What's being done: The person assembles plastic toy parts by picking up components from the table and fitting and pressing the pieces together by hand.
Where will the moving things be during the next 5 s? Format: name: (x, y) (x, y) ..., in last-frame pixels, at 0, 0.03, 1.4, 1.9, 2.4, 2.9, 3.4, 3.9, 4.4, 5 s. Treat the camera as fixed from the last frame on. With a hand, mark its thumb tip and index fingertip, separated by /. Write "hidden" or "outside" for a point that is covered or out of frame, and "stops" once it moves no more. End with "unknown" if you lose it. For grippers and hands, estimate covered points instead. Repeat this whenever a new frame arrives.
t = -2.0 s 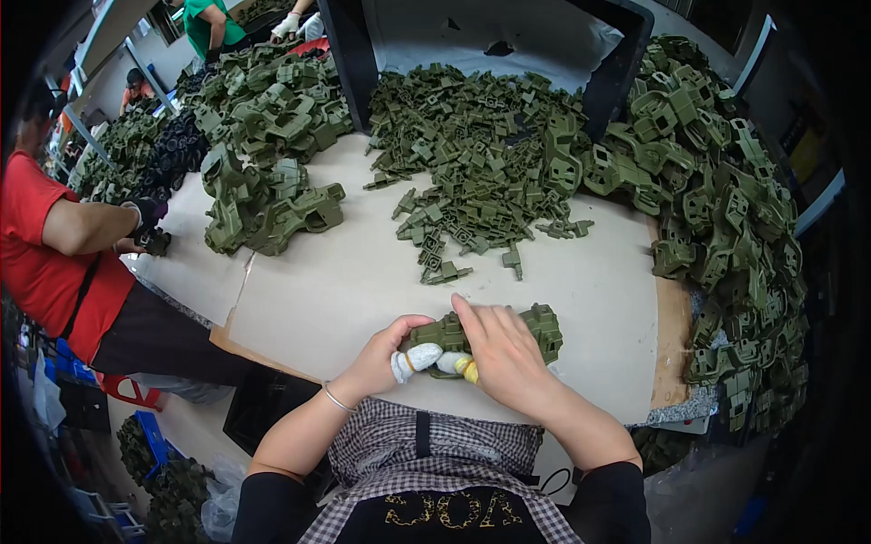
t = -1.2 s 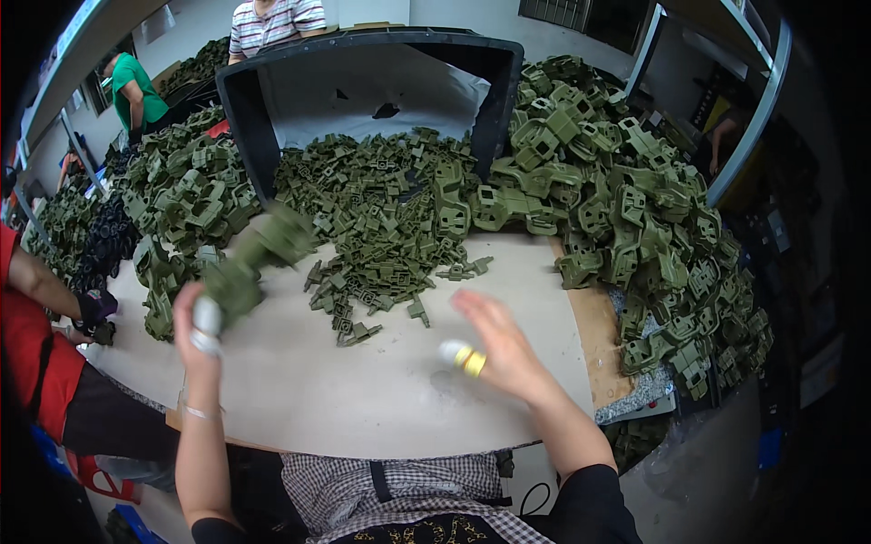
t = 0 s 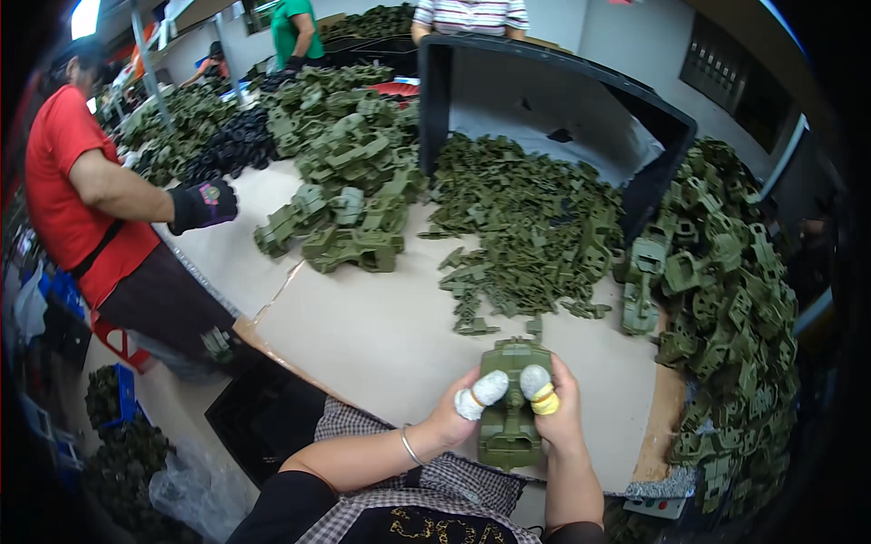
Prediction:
green toy body half shell: (498, 404) (496, 403) (426, 438) (446, 456) (473, 468) (471, 474) (467, 452) (405, 402) (468, 390) (511, 425)
green toy body matching half shell: (528, 404) (527, 402) (625, 379) stops
small green plastic axle piece: (535, 328) (535, 328) (470, 412) hidden hidden hidden hidden (445, 374) (483, 405) (549, 454)
left hand: (498, 383)/(507, 357) (495, 383)/(505, 356) (429, 396)/(461, 401) (464, 440)/(467, 397) (473, 488)/(482, 424) (466, 492)/(476, 467) (461, 459)/(475, 439) (362, 403)/(407, 421) (419, 429)/(426, 396) (457, 464)/(459, 405)
right hand: (519, 384)/(529, 347) (522, 385)/(534, 347) (499, 438)/(477, 412) (497, 453)/(486, 432) (514, 447)/(515, 435) (486, 468)/(488, 451) (489, 434)/(495, 426) (493, 343)/(494, 327) (448, 439)/(453, 426) (447, 444)/(447, 422)

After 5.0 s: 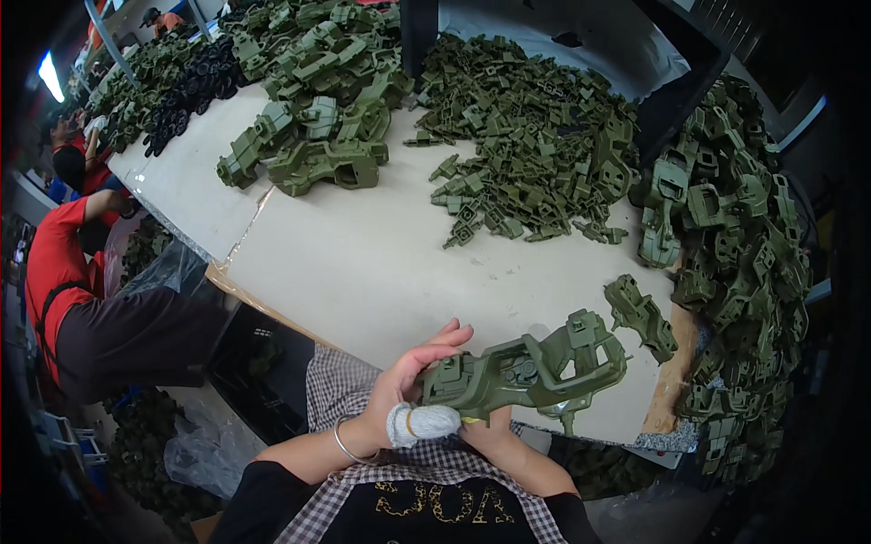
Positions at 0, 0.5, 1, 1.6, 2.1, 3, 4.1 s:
green toy body half shell: (520, 373) (440, 328) (400, 308) (411, 335) (420, 329) (453, 360) (415, 333)
green toy body matching half shell: (641, 317) (641, 317) (606, 320) (449, 337) (454, 334) (485, 364) (435, 320)
small green plastic axle piece: (566, 416) (491, 277) (438, 244) hidden hidden hidden hidden
left hand: (458, 427)/(458, 352) (417, 354)/(438, 322) (352, 290)/(418, 295) (397, 331)/(417, 290) (415, 306)/(447, 291) (470, 352)/(469, 309) (375, 296)/(433, 276)
right hand: (446, 392)/(444, 367) (458, 392)/(466, 377) (600, 357)/(636, 323) (447, 402)/(503, 335) (446, 393)/(491, 328) (483, 343)/(516, 286) (464, 394)/(471, 326)

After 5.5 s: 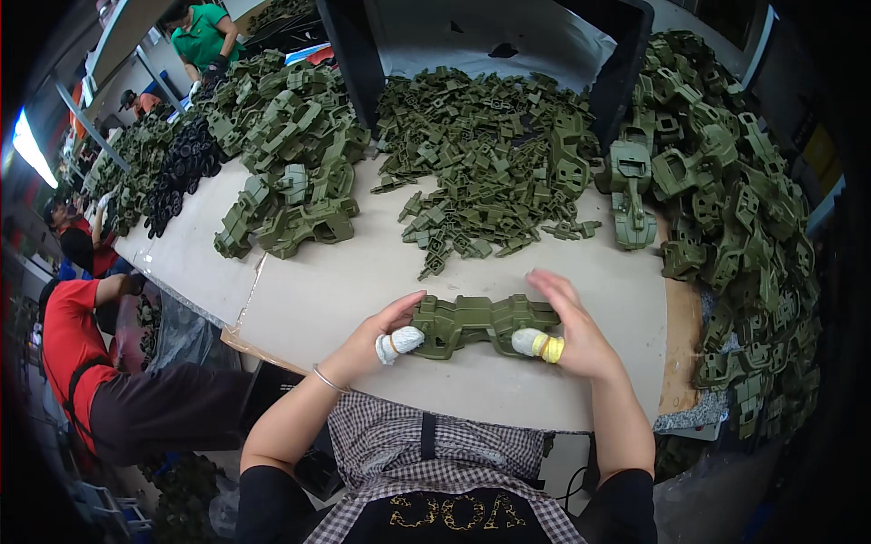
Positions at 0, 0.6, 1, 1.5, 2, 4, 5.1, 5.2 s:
green toy body half shell: (482, 333) (488, 332) (490, 321) (489, 314) (489, 346) hidden hidden hidden
green toy body matching half shell: (482, 313) (495, 319) (497, 310) (495, 303) (494, 336) hidden hidden hidden
green toy body half shell: hidden hidden hidden hidden hidden (473, 306) (393, 355) (390, 359)
green toy body matching half shell: hidden hidden hidden hidden hidden (503, 294) (592, 272) (592, 272)
left hand: (420, 340)/(426, 294) (427, 345)/(433, 305) (425, 336)/(432, 299) (430, 311)/(440, 284) (431, 370)/(434, 314) (428, 308)/(450, 275) (355, 315)/(393, 317) (354, 316)/(393, 318)
right hand: (519, 342)/(522, 292) (448, 344)/(446, 293) (445, 338)/(443, 290) (460, 324)/(461, 287) (459, 369)/(459, 311) (491, 375)/(526, 322) (609, 238)/(634, 210) (622, 223)/(644, 194)

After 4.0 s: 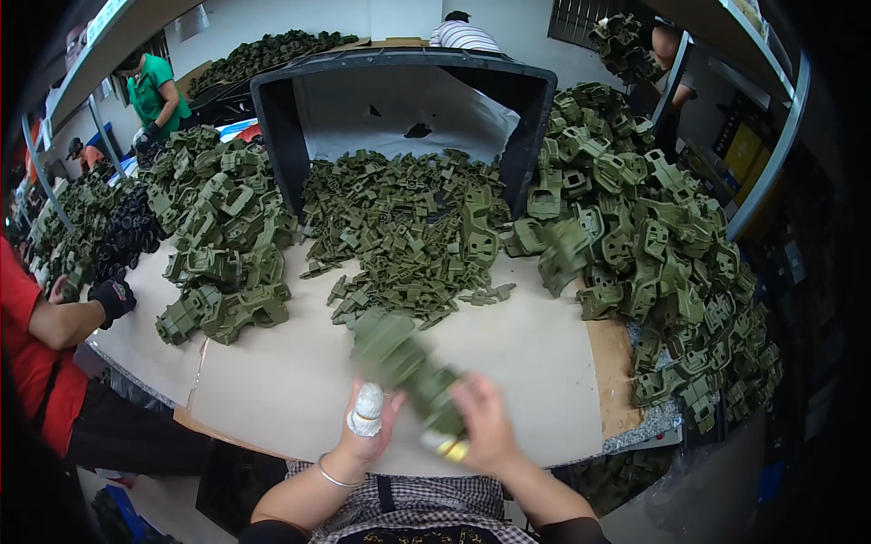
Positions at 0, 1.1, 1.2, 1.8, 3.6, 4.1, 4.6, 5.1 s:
green toy body half shell: (404, 377) (339, 427) (338, 430) (353, 454) (399, 419) (334, 402) (341, 398) (433, 421)
green toy body matching half shell: (423, 367) (487, 321) stops
small green plastic axle piece: hidden hidden hidden (479, 295) hidden (361, 374) (368, 363) hidden
small green plastic axle piece: hidden hidden hidden hidden hidden (435, 317) (439, 367) (432, 474)
left hand: (364, 383)/(380, 351) (300, 393)/(334, 392) (299, 394)/(334, 393) (316, 411)/(365, 409) (363, 450)/(381, 432) (297, 425)/(341, 422) (309, 429)/(355, 419) (407, 470)/(389, 425)
right hand: (432, 434)/(455, 384) (526, 297)/(548, 267) (537, 281)/(556, 251) (500, 320)/(494, 298) (426, 402)/(424, 384) (446, 322)/(430, 298) (464, 356)/(452, 352) (414, 453)/(409, 440)

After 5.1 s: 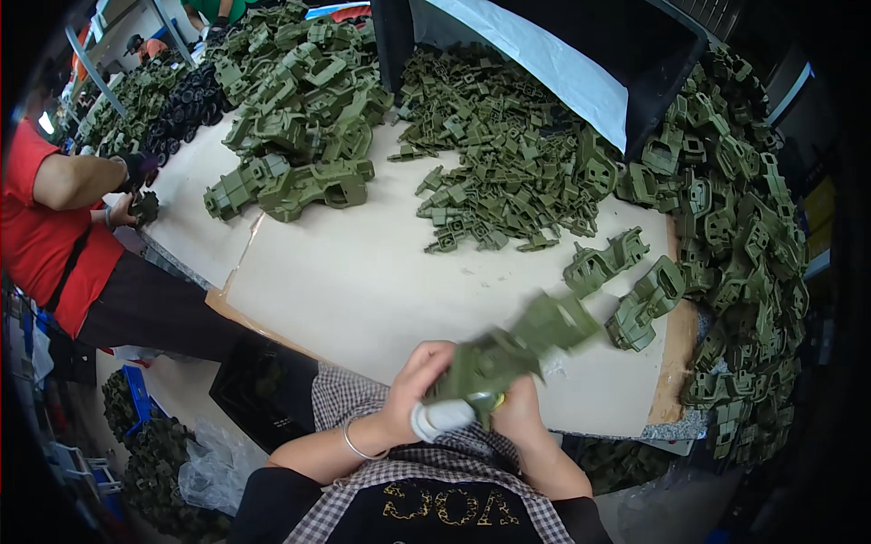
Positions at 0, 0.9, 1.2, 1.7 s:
green toy body half shell: (509, 354) (522, 370) (521, 349) (421, 324)
green toy body matching half shell: (604, 262) (604, 262) (604, 262) (637, 255)
small green plastic axle piece: (485, 412) (496, 422) (488, 406) (467, 367)
left hand: (468, 406)/(463, 348) (490, 413)/(467, 355) (474, 378)/(464, 334) (395, 330)/(436, 303)
right hand: (472, 384)/(472, 369) (443, 406)/(451, 377) (459, 374)/(461, 348) (558, 282)/(583, 255)

